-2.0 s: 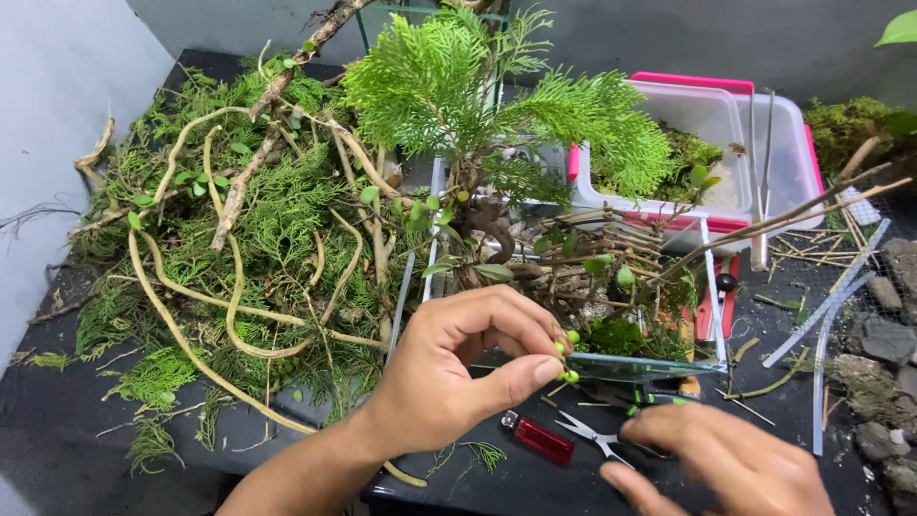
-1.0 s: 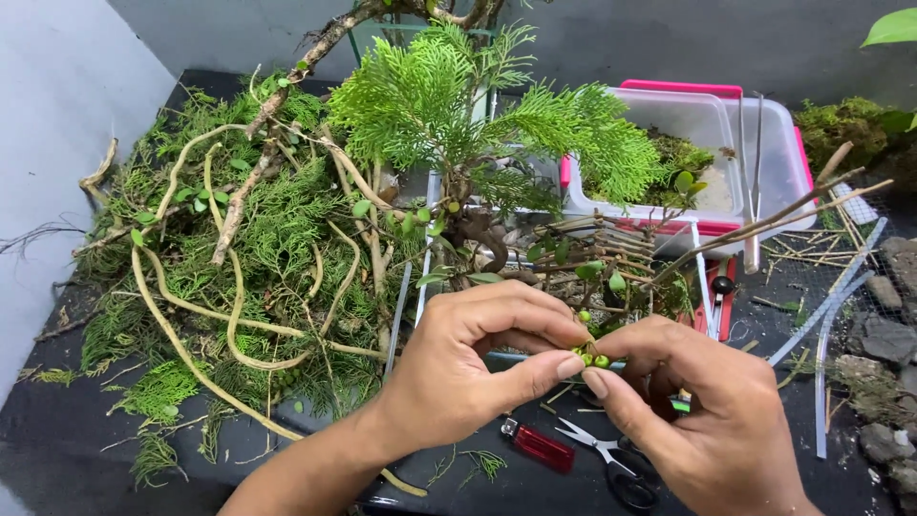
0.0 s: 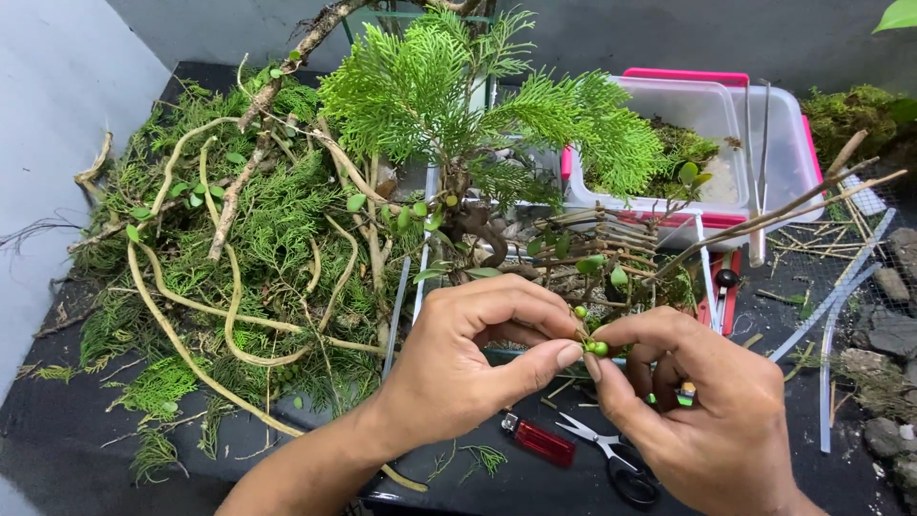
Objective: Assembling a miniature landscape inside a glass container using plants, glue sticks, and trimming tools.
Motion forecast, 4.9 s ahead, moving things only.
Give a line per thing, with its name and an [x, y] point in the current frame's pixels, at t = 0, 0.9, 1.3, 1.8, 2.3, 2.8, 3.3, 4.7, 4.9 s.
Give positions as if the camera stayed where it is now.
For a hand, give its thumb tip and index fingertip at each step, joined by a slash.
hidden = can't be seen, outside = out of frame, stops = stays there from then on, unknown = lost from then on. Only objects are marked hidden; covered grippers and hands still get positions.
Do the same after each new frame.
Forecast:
small sprig of green berries: [593, 347] [586, 351] [587, 354] [585, 352] [583, 353] [590, 356] [581, 350] [568, 353] [548, 351]
left hand: [576, 352]/[579, 336] [568, 346]/[570, 335] [567, 352]/[569, 344] [565, 348]/[563, 340] [558, 347]/[558, 337] [564, 347]/[579, 334] [556, 348]/[561, 335] [551, 351]/[550, 346] [548, 355]/[548, 349]
right hand: [595, 359]/[602, 347] [582, 380]/[595, 340] [586, 369]/[592, 356] [584, 370]/[592, 354] [582, 370]/[590, 351] [590, 370]/[599, 347] [578, 365]/[589, 342] [570, 367]/[577, 346] [635, 388]/[647, 373]

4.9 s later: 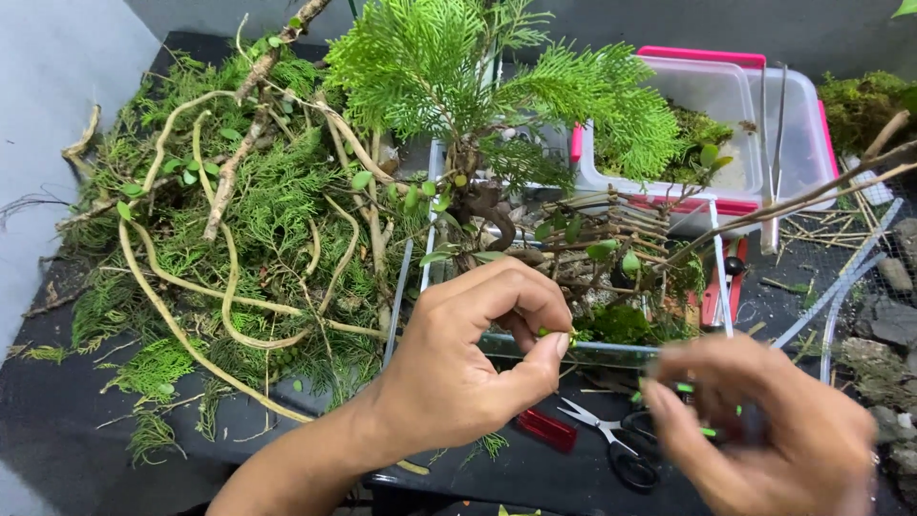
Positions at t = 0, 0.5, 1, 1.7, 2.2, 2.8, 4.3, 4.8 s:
small sprig of green berries: [562, 337] [562, 364] [571, 358] [582, 345] stops
small black-handled scissors: [609, 431] [612, 430] [679, 486] [613, 447] [626, 432] [627, 429] [619, 427] [618, 425]
left hand: [562, 340]/[562, 334] [552, 362]/[540, 362] [563, 376]/[550, 366] [573, 356]/[566, 345] stops
right hand: [646, 374]/[659, 359] [634, 466]/[658, 430] [711, 508]/[705, 490] [677, 499]/[620, 491] [640, 469]/[582, 479] [627, 461]/[595, 485] [606, 466]/[600, 470] [607, 457]/[610, 467]

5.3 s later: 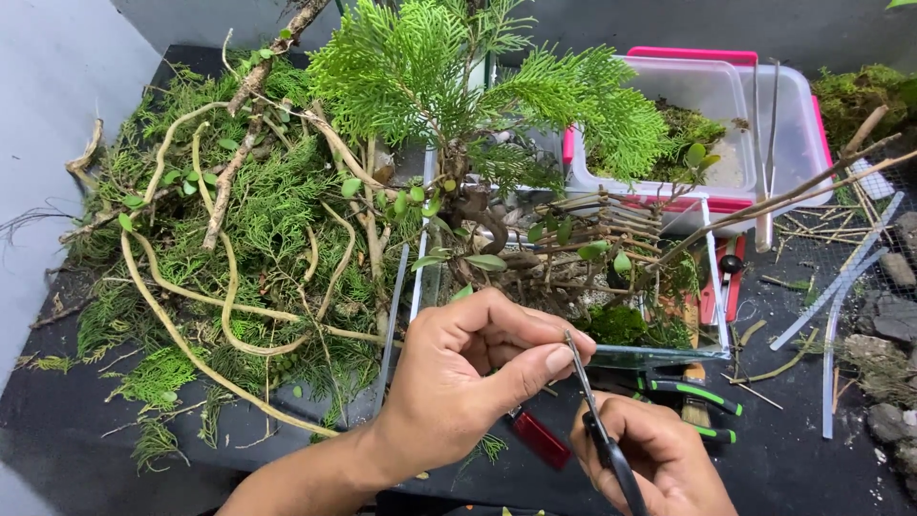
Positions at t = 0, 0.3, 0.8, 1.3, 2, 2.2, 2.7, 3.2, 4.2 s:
small sprig of green berries: [566, 340] [566, 359] hidden hidden hidden hidden [559, 420] [562, 423] [498, 405]
small black-handled scissors: [599, 427] [617, 440] [624, 452] [608, 438] [587, 429] stops
left hand: [563, 361]/[556, 346] [559, 362]/[559, 341] [522, 406]/[526, 393] [548, 406]/[553, 395] [547, 409]/[552, 390] [550, 417]/[549, 388] [553, 427]/[553, 386] [555, 448]/[561, 405] [501, 420]/[513, 400]
right hand: [591, 448]/[614, 474] [638, 497]/[625, 494] [644, 502]/[665, 463] [620, 476]/[650, 432] [599, 449]/[621, 427] [584, 440]/[575, 416] [569, 422]/[559, 418] [580, 422]/[572, 420] [624, 405]/[613, 377]

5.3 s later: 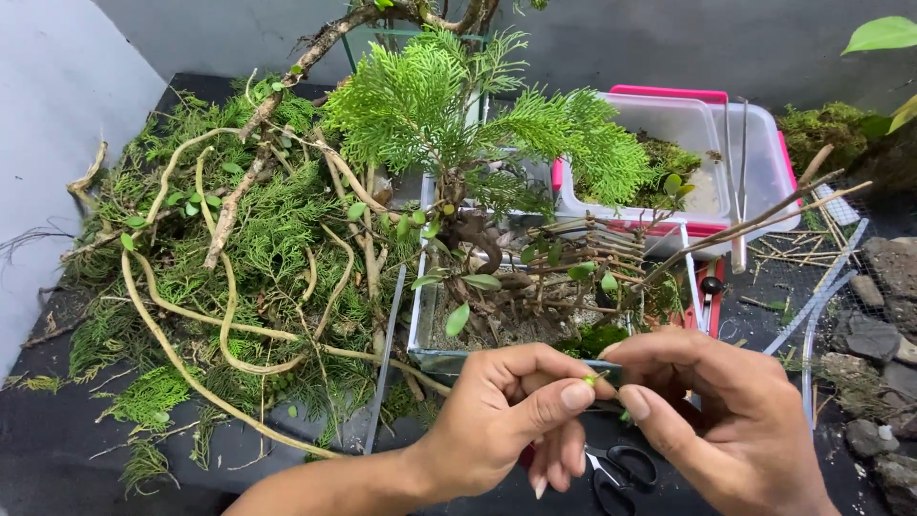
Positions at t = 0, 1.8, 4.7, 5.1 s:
thin bent forked twig: hidden hidden [682, 324] [694, 283]
left hand: [585, 389]/[608, 390] [531, 403]/[514, 389] [631, 353]/[624, 287] [688, 288]/[691, 268]
right hand: [626, 393]/[612, 364] outside [835, 300]/[821, 279] [866, 238]/[855, 219]

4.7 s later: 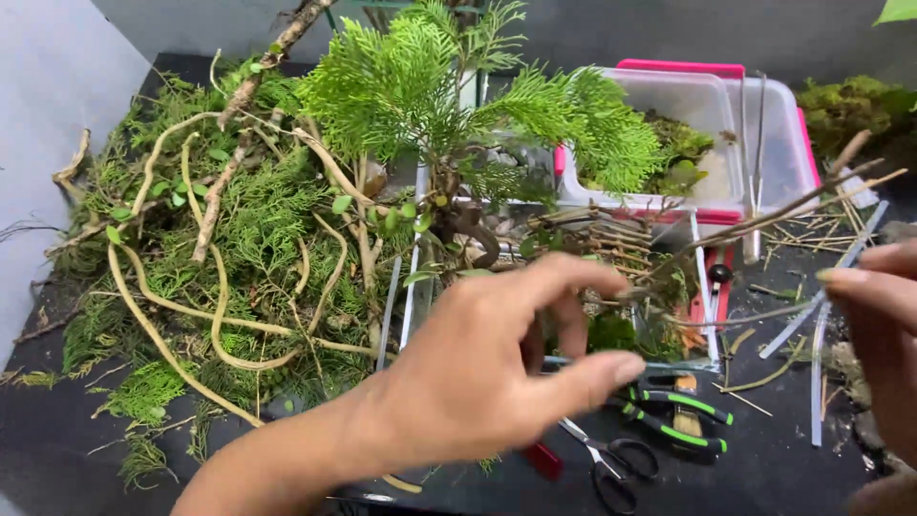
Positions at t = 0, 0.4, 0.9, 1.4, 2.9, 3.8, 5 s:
thin bent forked twig: [688, 320] [703, 285] [743, 252] [728, 195] [734, 235] [737, 260] [738, 266]
left hand: [631, 369]/[625, 293] [697, 297]/[700, 272] [720, 252]/[725, 240] [703, 201]/[696, 188] [722, 234]/[712, 233] [739, 274]/[737, 246] [691, 255]/[765, 201]
right hand: [854, 297]/[839, 274] [895, 234]/[884, 212] outside [822, 247]/[830, 252] [849, 262]/[863, 259] [825, 278]/[837, 264] unknown

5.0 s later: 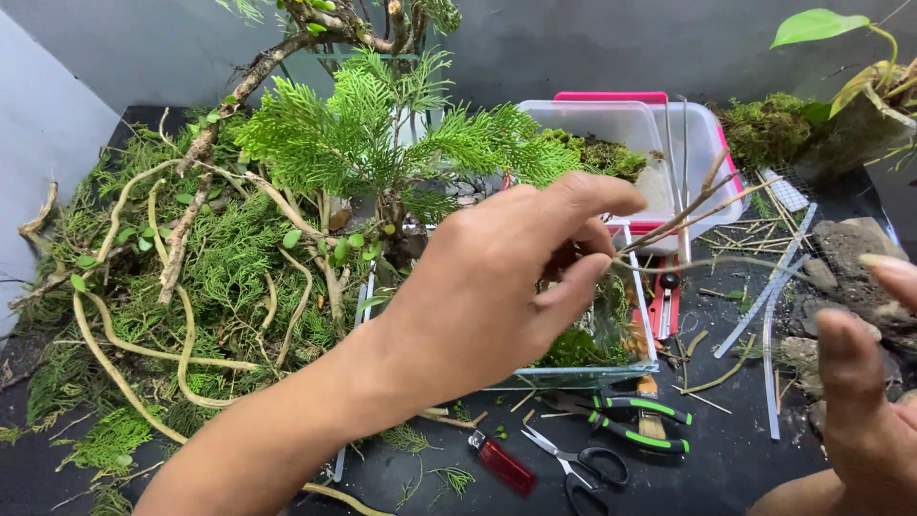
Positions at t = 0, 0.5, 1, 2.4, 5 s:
thin bent forked twig: [630, 267] [730, 352] [756, 367] [728, 344] [667, 381]
left hand: [597, 261]/[639, 210] [692, 337]/[735, 315] [380, 374]/[376, 333] [256, 345]/[259, 333] [295, 397]/[310, 359]

